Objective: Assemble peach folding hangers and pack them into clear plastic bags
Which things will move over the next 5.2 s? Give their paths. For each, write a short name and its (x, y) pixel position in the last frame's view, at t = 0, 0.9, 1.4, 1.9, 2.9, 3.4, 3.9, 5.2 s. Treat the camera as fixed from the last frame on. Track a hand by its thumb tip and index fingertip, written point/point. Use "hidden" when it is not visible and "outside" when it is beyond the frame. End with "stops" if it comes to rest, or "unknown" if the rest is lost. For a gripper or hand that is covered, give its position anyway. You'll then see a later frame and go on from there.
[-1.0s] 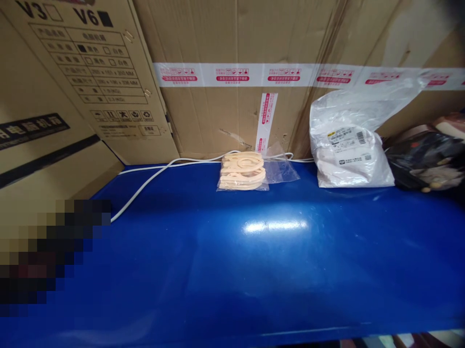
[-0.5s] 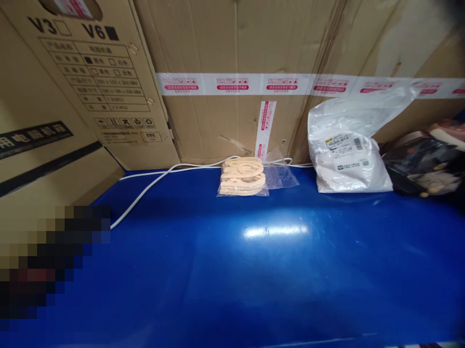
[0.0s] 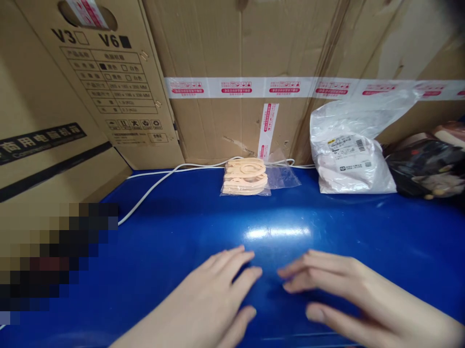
clear plastic bag: (259, 174) (259, 174) (254, 174) (252, 168) (202, 164) (292, 198) (405, 241) (405, 241)
clear plastic bag: hidden hidden hidden hidden (246, 181) (249, 179) (252, 180) (239, 210)
bunch of peach folding hangers: (246, 173) (246, 173) (247, 173) (252, 167) (267, 261) stops
bunch of peach folding hangers: hidden hidden hidden hidden (243, 179) (245, 179) (245, 179) (247, 211)
left hand: (250, 309)/(267, 277) (233, 168)/(225, 156) (236, 165)/(236, 169) (239, 161)/(236, 149) (163, 152)/(172, 135) (239, 167)/(227, 165) (237, 165)/(235, 166) (215, 201)/(202, 174)

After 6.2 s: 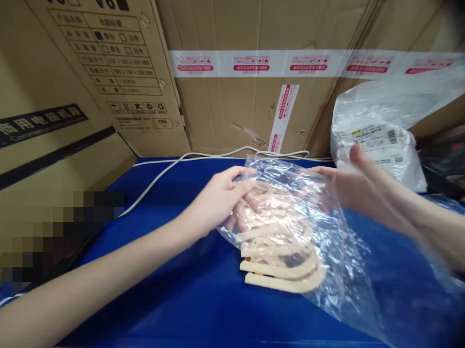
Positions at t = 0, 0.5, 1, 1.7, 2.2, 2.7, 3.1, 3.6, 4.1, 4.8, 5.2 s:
clear plastic bag: (312, 237) (363, 224) (417, 211) stops
bunch of peach folding hangers: (275, 220) (266, 231) stops
peach folding hanger: hidden (250, 186) (252, 175) (279, 152) (280, 151) (292, 129) (257, 114) (246, 132) (238, 160) (252, 149) (256, 139)
left hand: (254, 183)/(258, 173) (233, 186)/(238, 181) (235, 174)/(234, 177) (241, 107)/(247, 117) (247, 124)/(246, 132) (243, 144)/(239, 148) (254, 125)/(257, 125) (254, 140)/(259, 145) (256, 139)/(245, 157) (244, 132)/(247, 142) (249, 136)/(252, 148)

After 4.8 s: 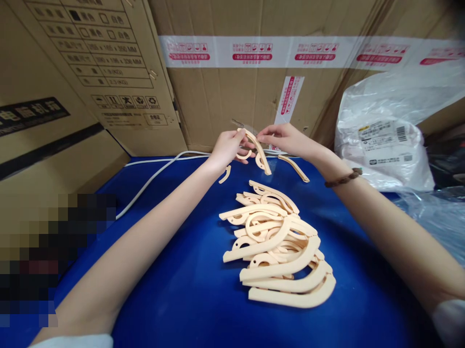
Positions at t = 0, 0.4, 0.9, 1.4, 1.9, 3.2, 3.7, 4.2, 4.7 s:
peach folding hanger: (253, 147) (257, 136) (262, 144) (260, 148) (258, 146) (249, 141) (291, 143) (288, 137) (261, 127)
peach hanger hook: hidden hidden hidden hidden hidden hidden (254, 154) (257, 174) (255, 172)
left hand: (245, 129)/(248, 141) (250, 133)/(254, 147) (250, 134)/(251, 148) (248, 142)/(249, 152) (247, 135)/(244, 147) (248, 134)/(247, 149) (252, 141)/(252, 148) (260, 163)/(253, 165) (254, 136)/(258, 137)
right hand: (256, 140)/(257, 142) (265, 131)/(263, 133) (266, 137)/(265, 140) (264, 142)/(264, 143) (263, 137)/(261, 138) (266, 136)/(257, 135) (272, 143)/(269, 147) (281, 111)/(274, 107) (278, 120)/(275, 120)

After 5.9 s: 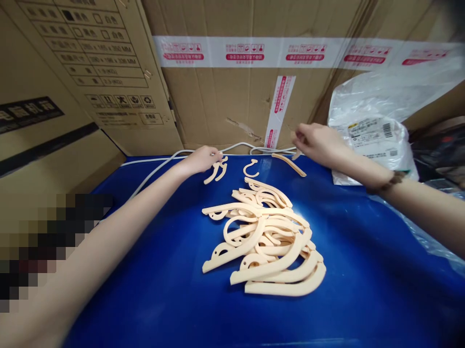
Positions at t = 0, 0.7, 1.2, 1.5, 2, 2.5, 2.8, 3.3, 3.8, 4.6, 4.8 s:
peach hanger arm: (298, 151) (295, 162) (290, 167) (286, 165) (285, 159) (292, 171) stops
peach folding hanger: (242, 227) (242, 227) (242, 227) (242, 224) (248, 213) (299, 185) (305, 166) (360, 166) (294, 157) (266, 166) (258, 164)
left hand: (221, 155)/(220, 162) (220, 169)/(215, 164) (217, 174)/(212, 169) (223, 213)/(219, 202) (231, 191)/(229, 187) (241, 120)/(240, 135) (257, 136)/(251, 156) (225, 154)/(216, 162) (285, 161)/(282, 175) (262, 185)/(276, 172) (256, 191)/(271, 176)
right hand: (294, 138)/(294, 141) (301, 170)/(297, 171) (285, 174)/(288, 167) (285, 174)/(287, 168) (279, 169)/(283, 171) (262, 133)/(266, 145) (283, 147)/(282, 147) (296, 138)/(285, 152) (332, 115)/(335, 110) (302, 166)/(282, 158) (286, 163)/(281, 170)

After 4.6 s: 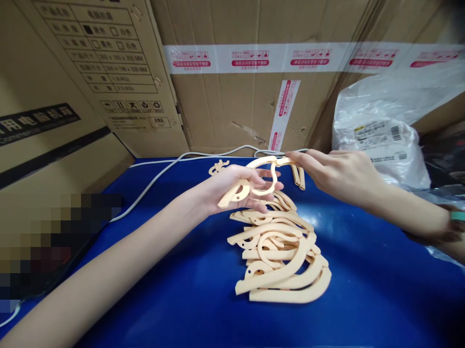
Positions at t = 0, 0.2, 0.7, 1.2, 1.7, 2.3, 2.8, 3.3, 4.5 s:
peach folding hanger: (270, 168) (262, 167) (251, 154) (239, 155) (239, 155) (238, 156) (240, 158) (270, 145) (289, 136)
peach hanger arm: hidden hidden (321, 176) (303, 174) (304, 175) (303, 174) (301, 174) stops
left hand: (266, 187)/(281, 175) (261, 193)/(276, 178) (266, 161)/(267, 153) (256, 156)/(258, 151) (255, 158)/(257, 153) (255, 158)/(257, 154) (259, 141)/(257, 157) (262, 128)/(264, 142) (277, 147)/(279, 160)
right hand: (307, 169)/(287, 160) (290, 166)/(286, 173) (306, 163)/(308, 163) (286, 170)/(300, 163) (286, 172)/(298, 162) (292, 166)/(296, 161) (285, 168)/(297, 158) (265, 142)/(262, 161) (314, 127)/(311, 116)

